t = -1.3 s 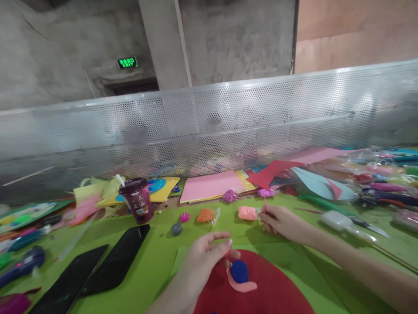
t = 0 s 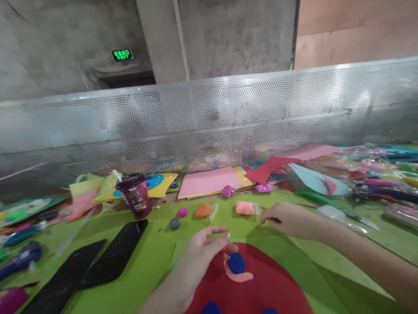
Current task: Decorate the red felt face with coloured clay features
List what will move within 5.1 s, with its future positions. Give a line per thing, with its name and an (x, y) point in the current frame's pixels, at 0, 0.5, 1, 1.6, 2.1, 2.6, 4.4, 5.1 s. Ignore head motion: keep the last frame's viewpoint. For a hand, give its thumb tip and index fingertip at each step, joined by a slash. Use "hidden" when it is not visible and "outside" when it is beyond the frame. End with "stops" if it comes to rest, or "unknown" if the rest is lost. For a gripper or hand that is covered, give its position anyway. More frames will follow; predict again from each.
left hand: (230, 233)/(228, 229) (230, 234)/(229, 230) (230, 234)/(229, 230) (231, 233)/(229, 230) (231, 235)/(229, 230) (231, 234)/(229, 229) (242, 247)/(237, 231) (237, 241)/(230, 225)
right hand: (271, 219)/(261, 227) (270, 220)/(262, 228) (270, 219)/(262, 227) (262, 226)/(261, 226) (266, 224)/(258, 227) (265, 224)/(265, 229) unknown

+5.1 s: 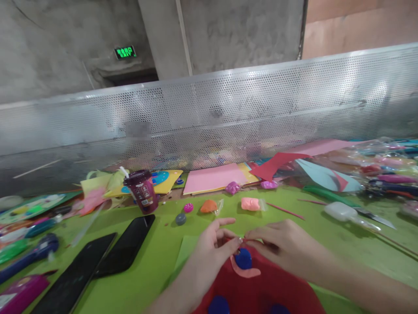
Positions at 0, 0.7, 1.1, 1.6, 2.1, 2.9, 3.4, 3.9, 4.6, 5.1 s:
right hand: (251, 242)/(244, 245) (261, 217)/(258, 220) (262, 224)/(261, 229) (261, 225)/(261, 230) (264, 219)/(257, 219) (275, 216)/(260, 217) (280, 221)/(261, 221) (271, 217)/(266, 222) (264, 247)/(265, 256) (266, 298)/(271, 307)

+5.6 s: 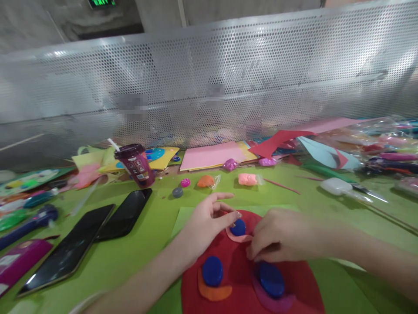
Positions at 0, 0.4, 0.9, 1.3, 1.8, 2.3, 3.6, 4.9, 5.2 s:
pink plastic sculpting tool: (282, 187) (282, 187) (282, 187) (282, 187) (282, 187) (282, 187) hidden (241, 196) (243, 195)
left hand: (240, 212)/(233, 196) (239, 213)/(234, 197) (240, 212)/(233, 197) (240, 211)/(233, 196) (239, 211)/(232, 196) (239, 210)/(230, 196) (215, 197)/(209, 188) (233, 206)/(227, 195) (233, 207)/(227, 196)
right hand: (259, 256)/(252, 268) (261, 257)/(253, 264) (258, 259)/(249, 266) (257, 260)/(249, 266) (259, 260)/(251, 266) (258, 261)/(251, 264) (275, 175)/(275, 173) (244, 191)/(249, 192) (244, 192)/(250, 194)

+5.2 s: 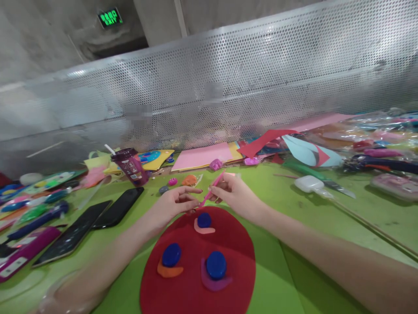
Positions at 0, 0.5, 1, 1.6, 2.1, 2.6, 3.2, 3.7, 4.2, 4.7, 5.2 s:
pink plastic sculpting tool: (211, 191) (213, 191) (212, 194) (211, 197) (210, 198) (210, 199) (207, 219) (210, 225) (208, 226) (209, 218) (233, 178)
right hand: (210, 188)/(214, 189) (210, 191)/(213, 192) (210, 194)/(213, 194) (209, 195)/(213, 197) (208, 196)/(211, 197) (209, 197)/(212, 197) (203, 217)/(204, 217) (207, 224)/(207, 227) (203, 223)/(206, 229) (205, 214)/(208, 216) (226, 178)/(225, 180)

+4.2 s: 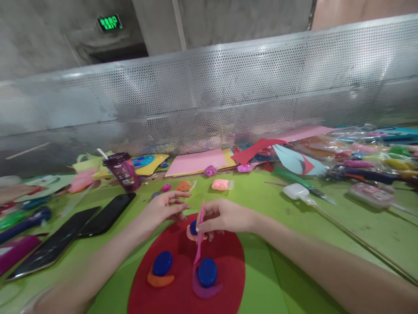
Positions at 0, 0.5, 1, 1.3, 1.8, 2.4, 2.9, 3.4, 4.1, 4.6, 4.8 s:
pink plastic sculpting tool: (200, 232) (201, 224) (225, 185) (223, 190) (219, 202) stops
right hand: (195, 229)/(198, 235) (198, 220)/(200, 222) (219, 185)/(218, 186) (217, 225)/(202, 224) (225, 245)/(204, 251) (217, 242)/(200, 248) (201, 252)/(196, 257) (198, 253)/(194, 258) (194, 262)/(190, 263) (193, 261)/(189, 259) (190, 262)/(189, 258)

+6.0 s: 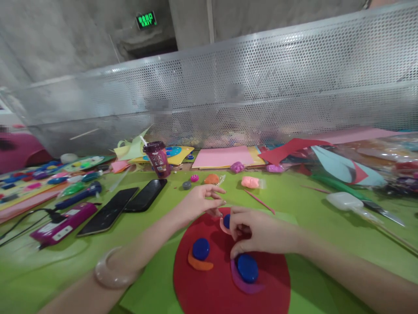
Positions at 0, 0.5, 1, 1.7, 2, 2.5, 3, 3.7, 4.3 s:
right hand: (230, 256)/(241, 242) (229, 258)/(240, 240) (229, 253)/(240, 239) (238, 236)/(245, 240) (238, 238)/(244, 240) (241, 230)/(243, 236) (240, 219)/(241, 222) (237, 208)/(234, 200) (235, 205)/(231, 208)

